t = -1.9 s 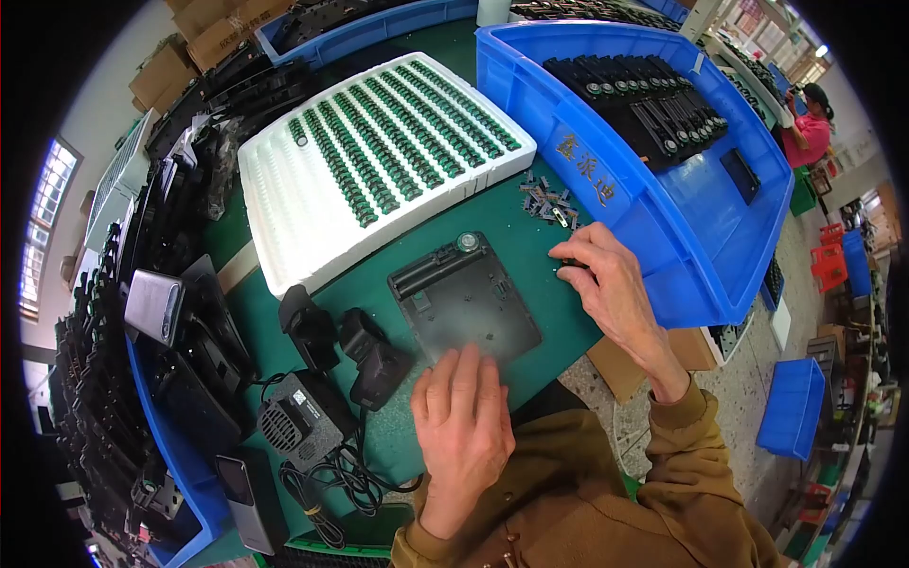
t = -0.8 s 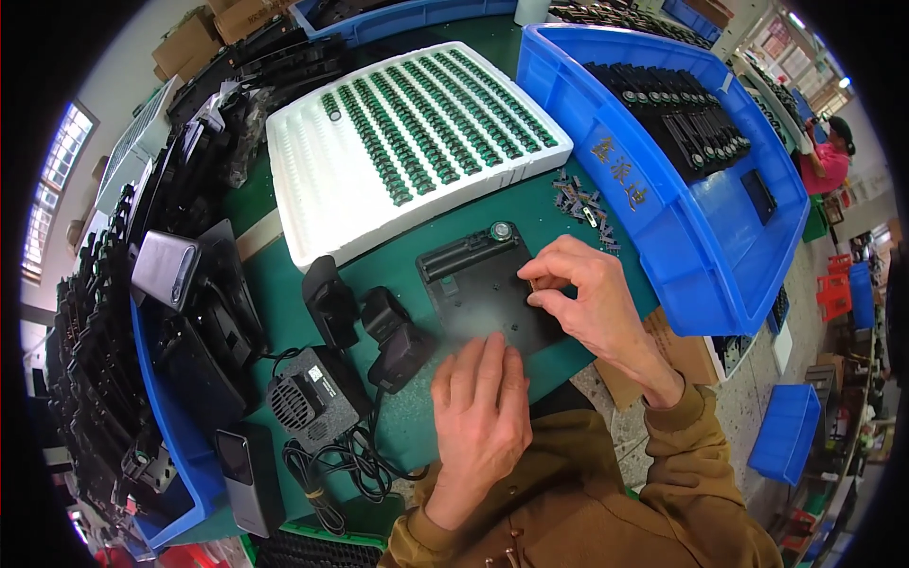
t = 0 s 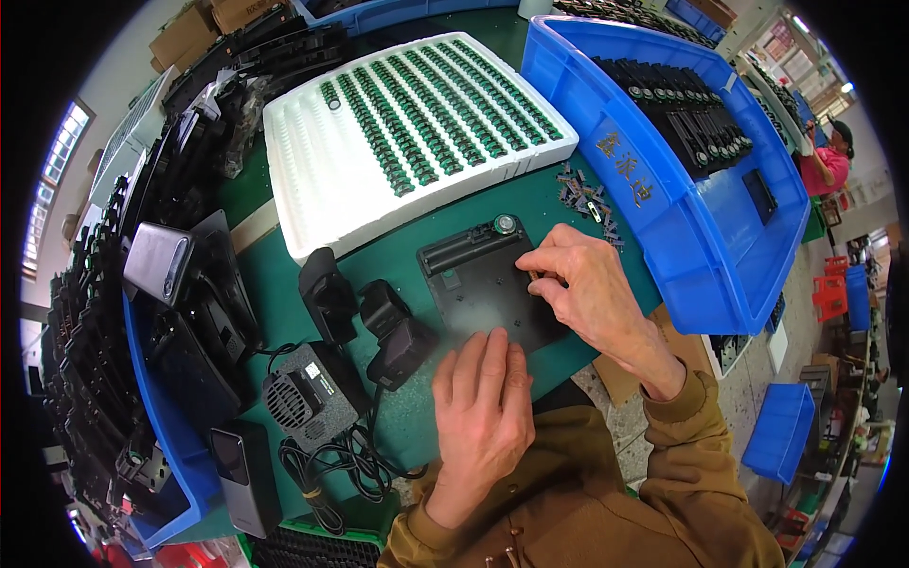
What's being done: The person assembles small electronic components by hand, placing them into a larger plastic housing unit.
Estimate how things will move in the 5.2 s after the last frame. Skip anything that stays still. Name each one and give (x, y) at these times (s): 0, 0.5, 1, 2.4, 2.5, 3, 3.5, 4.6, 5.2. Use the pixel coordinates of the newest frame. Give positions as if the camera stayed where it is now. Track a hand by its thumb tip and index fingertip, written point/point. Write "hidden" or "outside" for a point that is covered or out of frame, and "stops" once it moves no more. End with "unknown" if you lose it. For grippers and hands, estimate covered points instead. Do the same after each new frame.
black plastic housing: (491, 288) (490, 289) (490, 289) (685, 104) (682, 117) (649, 148) (637, 149) (632, 148) (676, 137)
small copper-colored switch part: (534, 275) (532, 275) (529, 273) (736, 139) (723, 146) (680, 170) (664, 170) (652, 170) hidden
right hand: (541, 282)/(527, 262) (544, 281)/(538, 264) (526, 246)/(512, 210) (760, 136)/(773, 135) (748, 141)/(763, 140) (702, 166)/(722, 161) (687, 168)/(708, 160) (667, 168)/(697, 156) (670, 286)/(677, 257)

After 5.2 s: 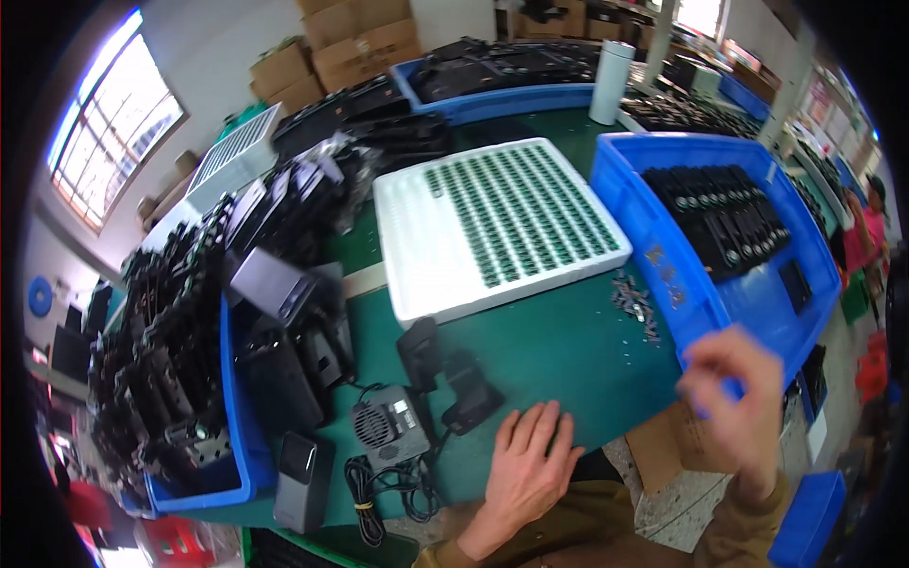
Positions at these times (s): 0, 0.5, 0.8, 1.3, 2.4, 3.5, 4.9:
black plastic housing: hidden hidden hidden (516, 136) (536, 104) (561, 356) (566, 372)
left hand: (574, 450)/(565, 417) (591, 452)/(579, 420) (596, 454)/(585, 424) (587, 463)/(585, 433) (585, 470)/(586, 436) (581, 455)/(577, 413) (597, 452)/(574, 411)
right hand: (688, 373)/(695, 350) (451, 249)/(448, 224) (472, 143)/(478, 127) (553, 126)/(553, 121) (544, 103)/(542, 98) (573, 316)/(547, 313) (518, 274)/(512, 273)

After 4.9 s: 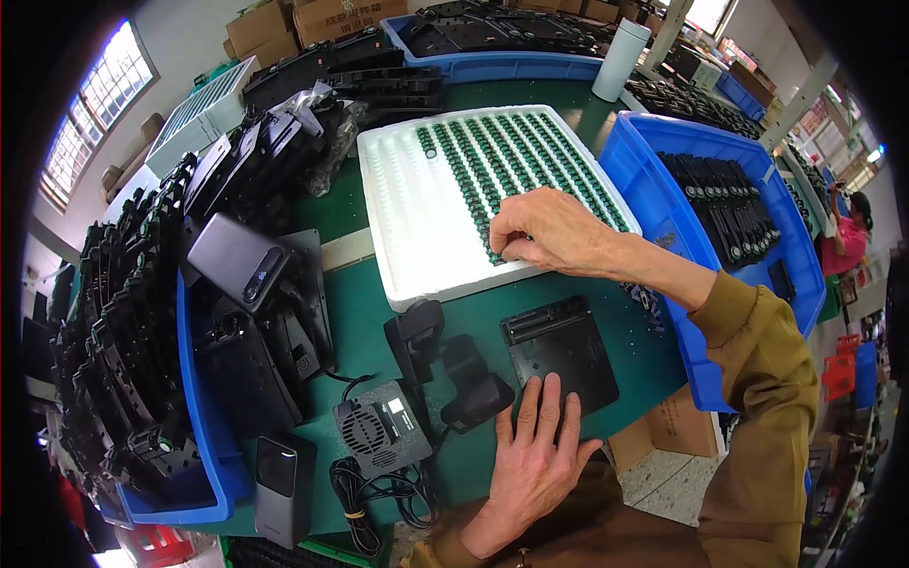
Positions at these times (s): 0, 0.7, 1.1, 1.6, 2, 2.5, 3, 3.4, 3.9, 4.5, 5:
round green button-cell board: hidden hidden hidden (430, 148) (487, 157) (575, 304) stops
right hand: (514, 250)/(507, 249) (441, 157)/(432, 153) (443, 149)/(434, 147) (433, 144)/(427, 139) (494, 162)/(476, 151) (577, 305)/(575, 292) (582, 310)/(577, 293) (574, 313)/(571, 296) (573, 314)/(570, 292) (614, 315)/(612, 294) (657, 338)/(655, 319)

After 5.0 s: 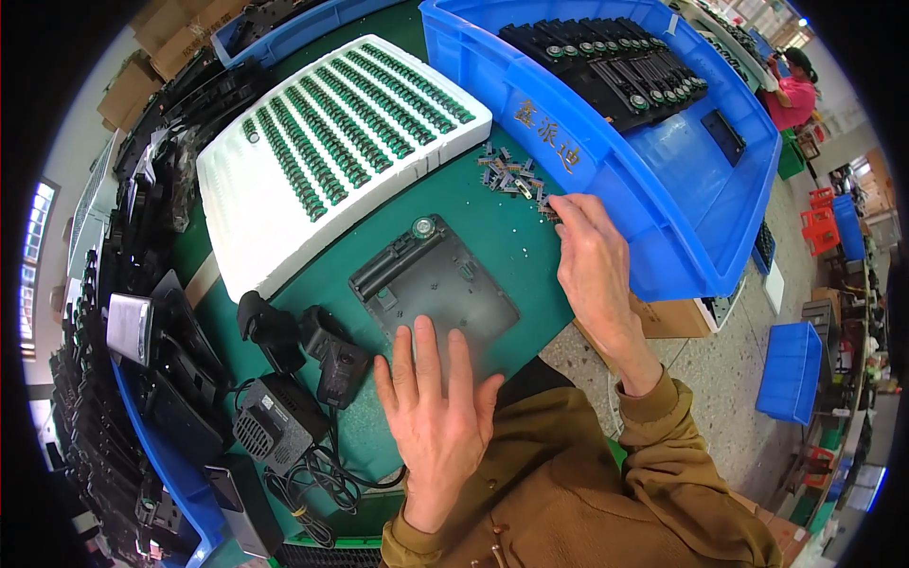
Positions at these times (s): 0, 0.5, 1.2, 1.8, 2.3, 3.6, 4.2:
black plastic housing: (435, 295) (434, 295) (434, 295) hidden hidden (474, 269) (656, 77)
round green button-cell board: (423, 227) (423, 227) (423, 227) (423, 227) (423, 227) hidden (733, 61)
small copper-colored switch part: (551, 214) (542, 237) (502, 267) (471, 265) (471, 270) hidden (708, 104)
right hand: (564, 228)/(554, 206) (550, 244)/(544, 227) (512, 273)/(498, 259) (480, 269)/(464, 261) (484, 274)/(464, 263) (498, 211)/(468, 185) (722, 82)/(723, 55)

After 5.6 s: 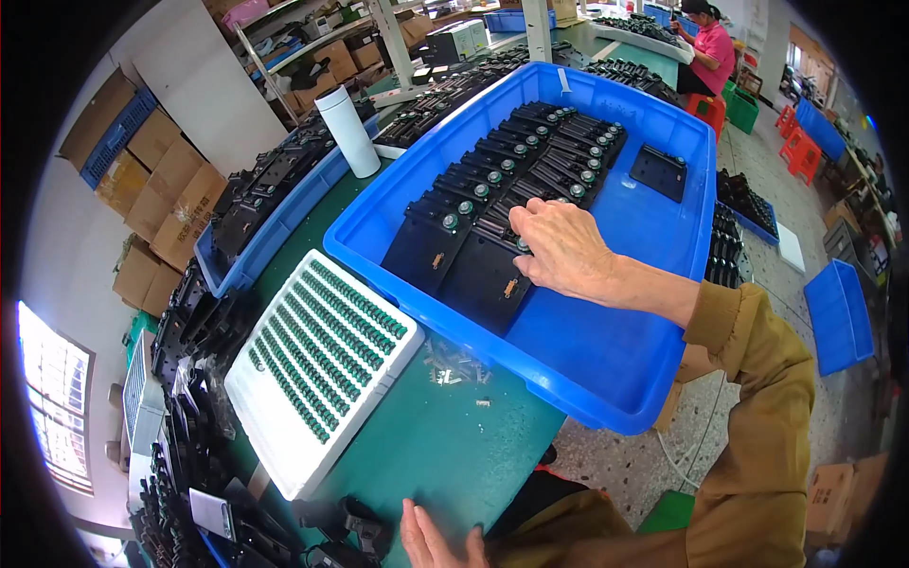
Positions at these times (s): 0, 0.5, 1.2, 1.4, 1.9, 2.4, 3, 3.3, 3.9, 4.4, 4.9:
black plastic housing: (490, 273) (483, 275) hidden hidden hidden hidden hidden hidden hidden (502, 246) (502, 246)
black plastic housing: hidden hidden (190, 334) (190, 334) (190, 334) (190, 334) (203, 318) (191, 316) (158, 394) (354, 509) (427, 480)
left hand: (469, 530)/(417, 508) (475, 527)/(430, 505) (502, 513)/(466, 493) (509, 513)/(474, 492) (509, 524)/(484, 498) (521, 534)/(490, 498) (514, 520)/(488, 489) (528, 516)/(502, 486) (507, 518)/(490, 496) (487, 529)/(468, 518) (485, 552)/(467, 554)
right hand: (530, 258)/(531, 232) (526, 271)/(531, 234) (321, 448)/(310, 423) (260, 388)/(257, 363) (316, 222)/(312, 211) (217, 309)/(212, 290) (221, 288)/(220, 287) (216, 285)/(209, 281) (196, 309)/(185, 312) (461, 461)/(425, 481) (511, 454)/(494, 465)

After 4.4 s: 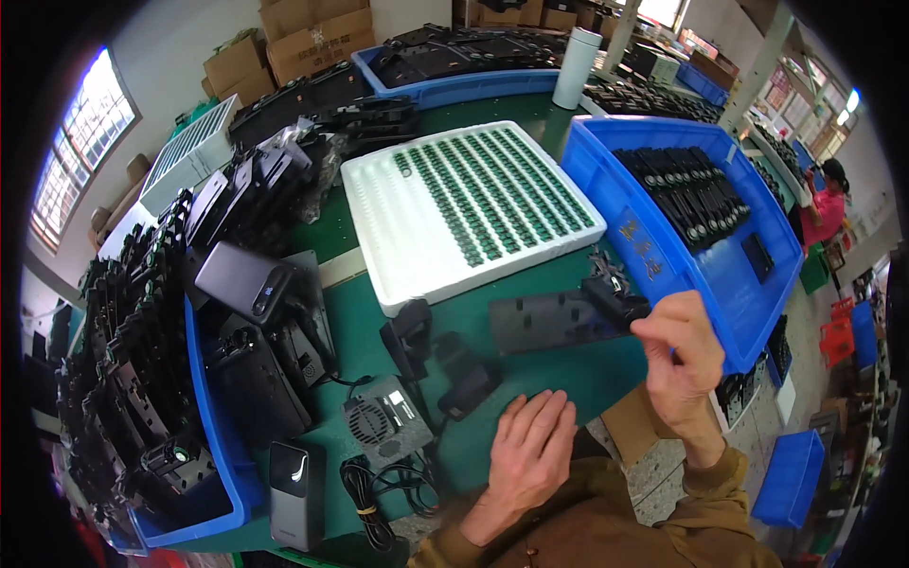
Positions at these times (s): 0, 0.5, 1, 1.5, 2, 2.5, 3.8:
black plastic housing: (561, 318) (552, 352) (552, 349) (542, 344) stops
left hand: (566, 430)/(568, 406) (558, 453)/(558, 442) (569, 445)/(564, 404) (576, 463)/(592, 423) (580, 449)/(575, 405) (585, 443)/(577, 402) (575, 444)/(575, 403)
right hand: (646, 326)/(640, 320) (614, 369)/(611, 366) (614, 353)/(613, 352) (579, 330)/(577, 319) (572, 317)/(566, 307) (447, 181)/(440, 175) (557, 302)/(550, 287)

